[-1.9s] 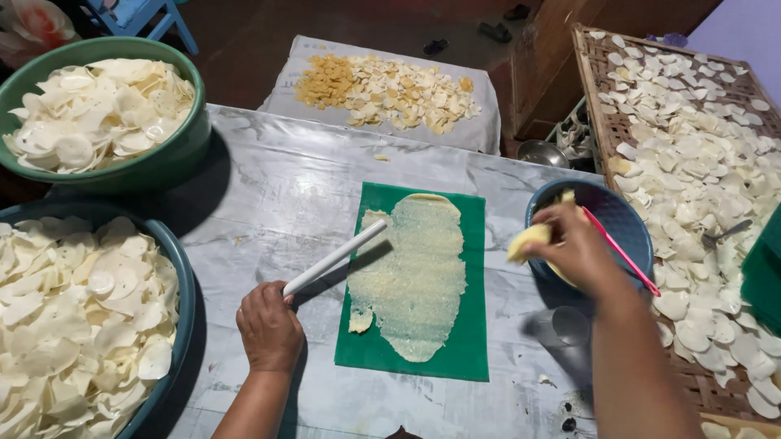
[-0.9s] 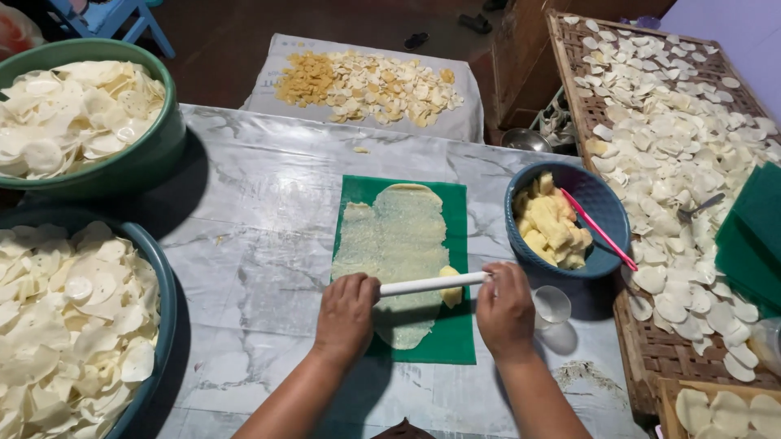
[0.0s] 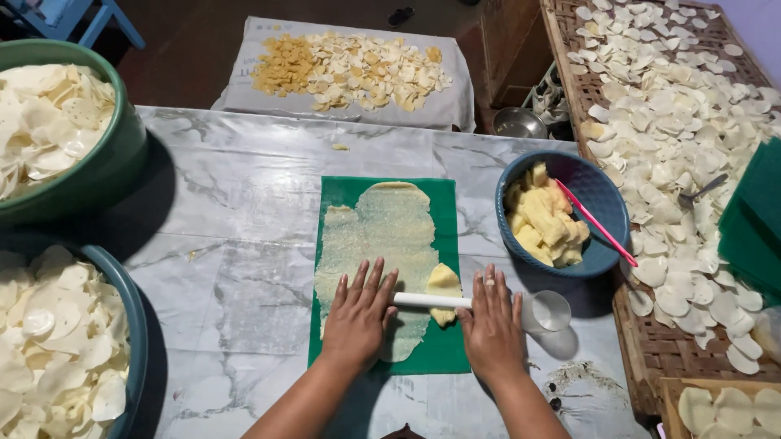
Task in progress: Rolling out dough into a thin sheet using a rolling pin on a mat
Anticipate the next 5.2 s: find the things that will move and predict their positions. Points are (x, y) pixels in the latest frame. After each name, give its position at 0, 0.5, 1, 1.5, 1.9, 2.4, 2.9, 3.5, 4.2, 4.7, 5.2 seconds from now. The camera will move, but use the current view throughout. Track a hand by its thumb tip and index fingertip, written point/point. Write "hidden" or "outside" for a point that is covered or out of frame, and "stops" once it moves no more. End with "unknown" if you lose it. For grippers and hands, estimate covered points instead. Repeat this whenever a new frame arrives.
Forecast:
white rolling pin: (427, 300) (435, 314) (433, 313) (432, 305) (433, 314) (424, 307) (434, 293) (435, 264) (431, 275) (431, 274) (425, 281)
left hand: (396, 308)/(396, 270) (386, 317)/(405, 293) (399, 316)/(397, 278) (405, 308)/(407, 274) (400, 308)/(402, 280) (399, 291)/(389, 262) (386, 292)/(396, 280) (406, 269)/(403, 238) (398, 276)/(399, 247) (402, 284)/(397, 250) (400, 258)/(392, 228)
right hand: (461, 310)/(477, 274) (476, 328)/(477, 296) (465, 326)/(480, 289) (461, 313)/(466, 283) (464, 323)/(476, 287) (452, 300)/(471, 269) (479, 310)/(470, 282) (459, 276)/(479, 243) (455, 291)/(472, 256) (457, 291)/(474, 253) (448, 264)/(464, 235)

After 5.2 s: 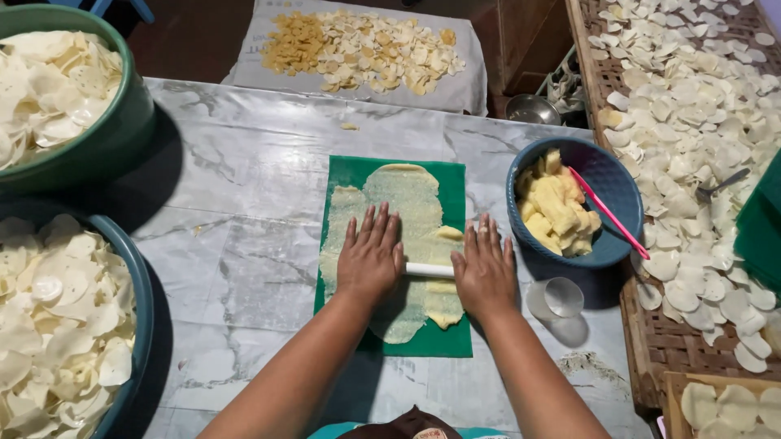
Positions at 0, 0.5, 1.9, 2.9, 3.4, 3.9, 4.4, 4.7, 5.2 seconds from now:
white rolling pin: (427, 270) (424, 273) (422, 333) (431, 273) (417, 238) (411, 232) (411, 238) (418, 220) (412, 208)
left hand: (403, 245)/(396, 214) (398, 246)/(393, 215) (390, 331)/(392, 292) (398, 272)/(380, 240) (413, 194)/(390, 168) (415, 211)/(403, 189) (396, 239)/(402, 231) (407, 225)/(414, 215) (421, 196)/(415, 175)
right hand: (451, 254)/(468, 225) (448, 256)/(468, 225) (456, 343)/(473, 309) (433, 295)/(460, 254) (445, 223)/(467, 189) (442, 226)/(464, 197) (484, 249)/(469, 220) (482, 246)/(467, 218) (447, 214)/(465, 184)

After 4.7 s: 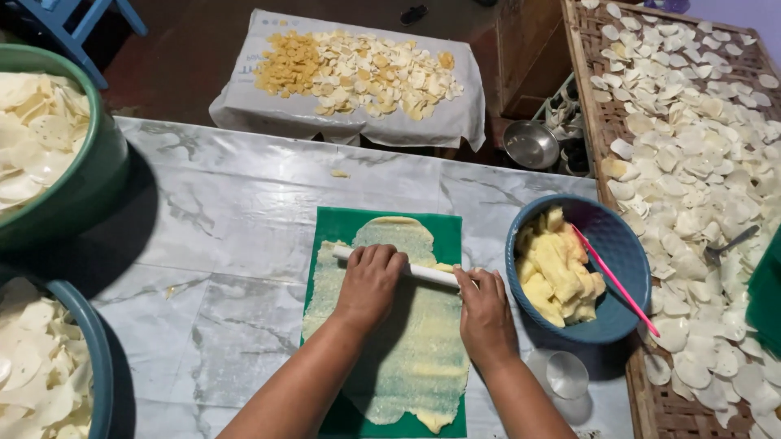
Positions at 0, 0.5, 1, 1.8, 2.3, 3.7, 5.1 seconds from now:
white rolling pin: (405, 268) (399, 254) (397, 260) (402, 246) (400, 242) (399, 222) (387, 247)
left hand: (393, 272)/(401, 263) (408, 245)/(402, 219) (402, 254)/(394, 223) (401, 250)/(400, 214) (402, 254)/(399, 224) (383, 195)/(370, 169) (265, 206)/(244, 182)
right hand: (472, 297)/(455, 268) (435, 261)/(455, 229) (431, 264)/(458, 229) (435, 251)/(457, 219) (437, 238)/(463, 207) (422, 202)/(442, 179) (411, 267)/(403, 246)

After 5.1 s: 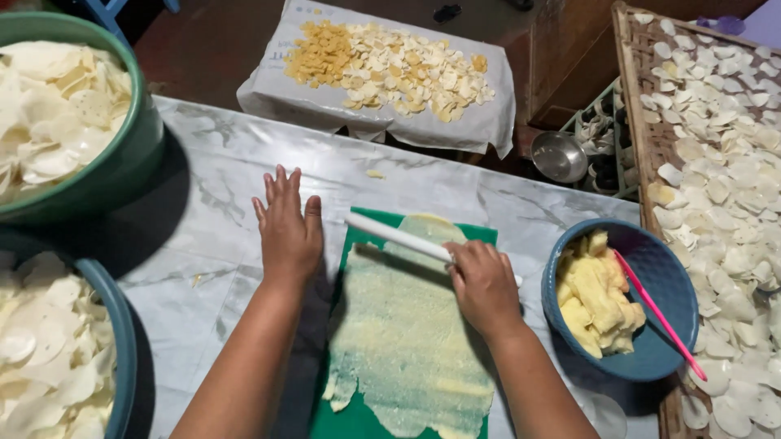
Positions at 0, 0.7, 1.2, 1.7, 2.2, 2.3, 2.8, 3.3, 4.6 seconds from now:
white rolling pin: (430, 249) (415, 314) (406, 329) (402, 351) (391, 373) (392, 362) (383, 396) (399, 414) (329, 274)
left hand: (316, 198)/(296, 172) (355, 297)/(348, 264) (364, 286)/(357, 249) (358, 289)/(345, 248) (347, 341)/(342, 297) (351, 322)/(345, 282) (341, 384)/(333, 340) (337, 403)/(350, 391) (280, 331)/(275, 318)
right hand: (451, 272)/(446, 249) (418, 312)/(434, 278) (432, 302)/(445, 269) (450, 306)/(470, 278) (432, 363)/(447, 327) (433, 345)/(452, 312) (429, 415)/(438, 372) (458, 426)/(449, 400) (600, 293)/(615, 266)

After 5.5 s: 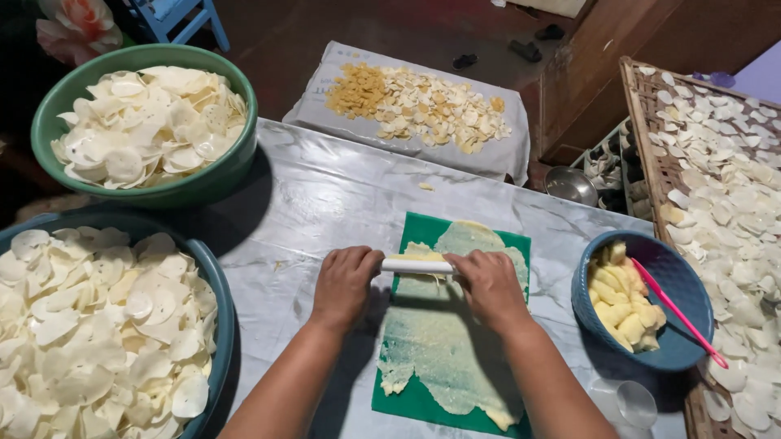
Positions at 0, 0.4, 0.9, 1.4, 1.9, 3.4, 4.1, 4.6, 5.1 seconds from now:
white rolling pin: (419, 266) (440, 258) (444, 255) (448, 258) (452, 256) (432, 254) (429, 256) (422, 274) (421, 275)
left hand: (380, 270)/(380, 257) (387, 262)/(396, 242) (387, 259)/(401, 241) (392, 261)/(399, 243) (383, 259)/(395, 243) (402, 221)/(390, 198) (399, 215)/(384, 190) (385, 253)/(379, 228) (384, 253)/(377, 225)
right hand: (456, 278)/(446, 258) (458, 263)/(457, 234) (444, 271)/(450, 274) (555, 356)/(545, 352) outside/(570, 420) (458, 237)/(479, 218) (467, 225)/(489, 209) (455, 271)/(478, 250) (452, 274)/(471, 254)

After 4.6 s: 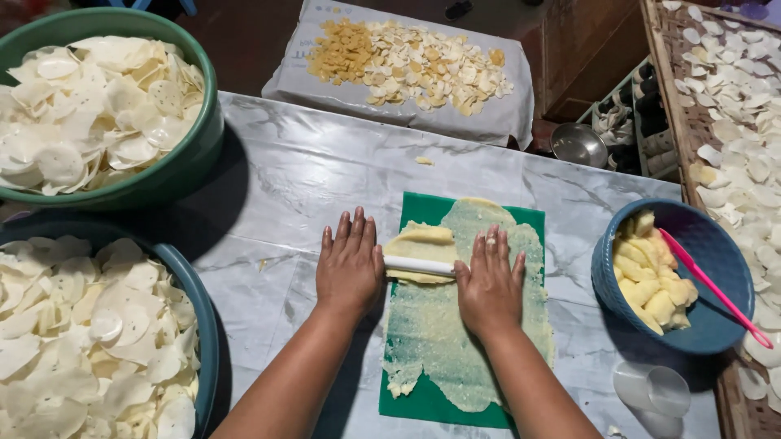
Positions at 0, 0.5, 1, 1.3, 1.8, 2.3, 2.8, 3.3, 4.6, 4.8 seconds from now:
white rolling pin: (421, 266) (421, 268) (421, 277) (420, 289) (419, 280) (424, 305) (423, 299) (421, 284) (426, 297) (423, 318)
left hand: (380, 248)/(371, 220) (378, 248)/(369, 217) (376, 245)/(362, 213) (374, 277)/(363, 242) (376, 259)/(365, 232) (374, 280)/(365, 243) (375, 280)/(364, 243) (381, 251)/(369, 219) (390, 243)/(373, 212) (382, 285)/(371, 247)
right hand: (456, 262)/(480, 236) (453, 264)/(473, 240) (458, 259)/(479, 232) (463, 305)/(468, 278) (472, 298)/(466, 280) (465, 320)/(473, 285) (462, 308)/(479, 270) (453, 273)/(470, 242) (456, 263)/(478, 236) (458, 320)/(478, 283)

